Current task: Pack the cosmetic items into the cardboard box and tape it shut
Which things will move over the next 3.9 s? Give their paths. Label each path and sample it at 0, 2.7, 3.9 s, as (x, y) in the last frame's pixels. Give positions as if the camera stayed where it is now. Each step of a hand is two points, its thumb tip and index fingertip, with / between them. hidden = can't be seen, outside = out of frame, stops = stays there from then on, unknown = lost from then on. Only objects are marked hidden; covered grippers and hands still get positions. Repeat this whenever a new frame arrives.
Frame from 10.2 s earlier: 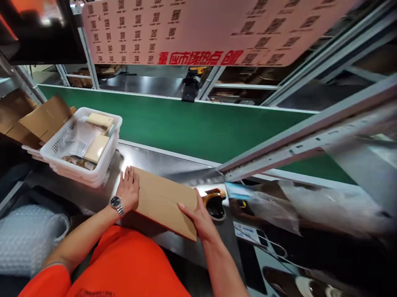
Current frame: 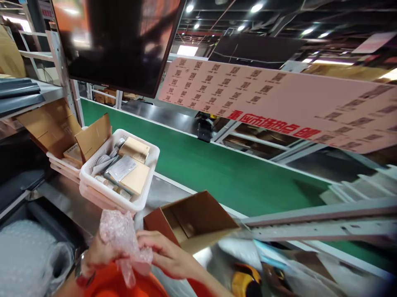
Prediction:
tan and blue cosmetic cartons: (135, 149) (183, 145) (183, 233)
crumpled bubble wrap pouch: (117, 231) (108, 186) (130, 258)
right hand: (148, 260)/(135, 263) (198, 156)/(202, 131) (190, 234)/(176, 218)

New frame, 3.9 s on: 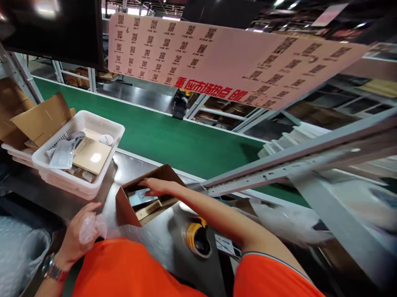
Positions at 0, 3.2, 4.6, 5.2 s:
flat tan cosmetic carton: (92, 155) (91, 157) (152, 204) (152, 204)
crumpled bubble wrap pouch: (91, 228) (100, 201) (94, 205) (112, 200)
left hand: (95, 225)/(97, 218) (97, 204)/(99, 184) (98, 202)/(96, 187) (125, 200)/(121, 189)
right hand: (148, 199)/(138, 188) (93, 151)/(94, 149) unknown

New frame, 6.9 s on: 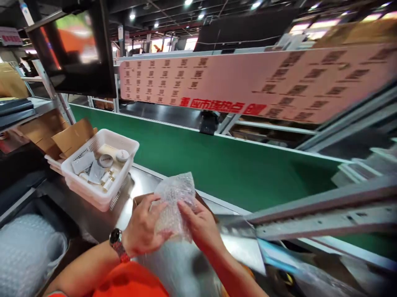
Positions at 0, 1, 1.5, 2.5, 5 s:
clear bubble wrap pouch: (176, 205) (75, 206) (85, 214) (116, 230) (125, 232)
round white cosmetic jar: (122, 157) (112, 155) (116, 175) (126, 230) hidden
round grey-topped cosmetic jar: (105, 161) (102, 153) hidden hidden hidden
left hand: (171, 233)/(167, 204) (63, 200)/(68, 195) (70, 214)/(79, 208) (115, 218)/(119, 226) (122, 228)/(125, 222)
right hand: (179, 200)/(175, 196) (111, 159)/(110, 153) unknown

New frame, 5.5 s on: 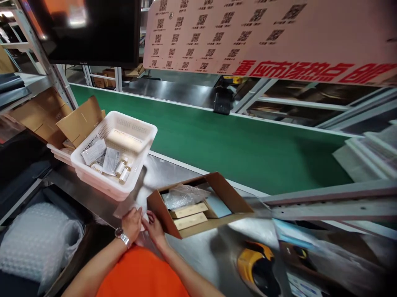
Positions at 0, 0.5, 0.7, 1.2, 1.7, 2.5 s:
clear bubble wrap pouch: (138, 214) (137, 213) (135, 220) (138, 223) (139, 219) (138, 217)
round white cosmetic jar: hidden hidden (137, 217) (140, 216) (140, 215) (150, 233)
left hand: (140, 215)/(142, 208) (136, 214)/(139, 208) (129, 211)/(130, 206) (130, 208)/(133, 205) (132, 210)/(134, 204) (132, 203)/(135, 201)

